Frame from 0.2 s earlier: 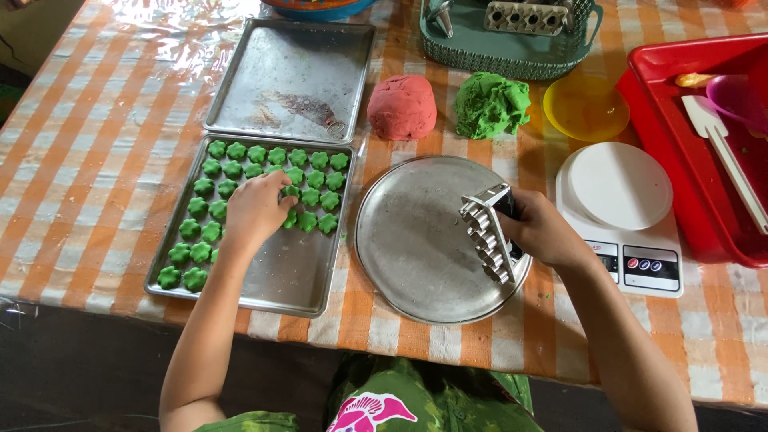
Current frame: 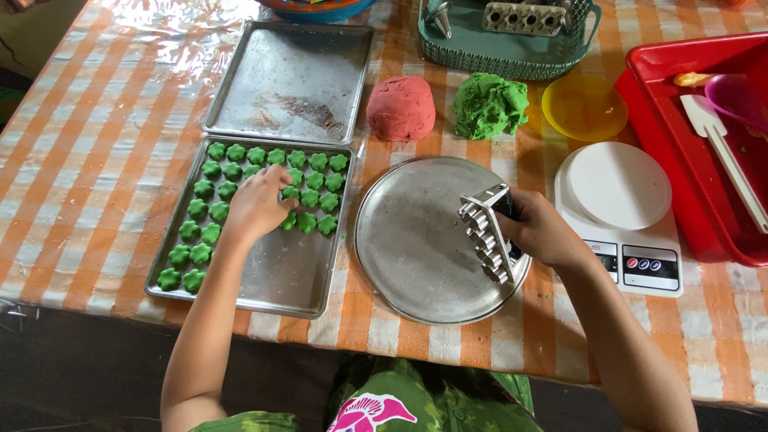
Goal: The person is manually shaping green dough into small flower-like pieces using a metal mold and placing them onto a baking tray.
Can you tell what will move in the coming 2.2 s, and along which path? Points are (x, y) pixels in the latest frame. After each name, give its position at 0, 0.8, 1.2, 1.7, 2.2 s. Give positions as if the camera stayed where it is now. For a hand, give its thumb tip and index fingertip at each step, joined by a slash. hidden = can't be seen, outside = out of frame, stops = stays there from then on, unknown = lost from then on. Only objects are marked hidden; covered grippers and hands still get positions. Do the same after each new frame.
left hand: (295, 205)/(288, 185) (288, 198)/(289, 190) (310, 204)/(301, 194) (314, 209)/(303, 190) (305, 199)/(303, 190)

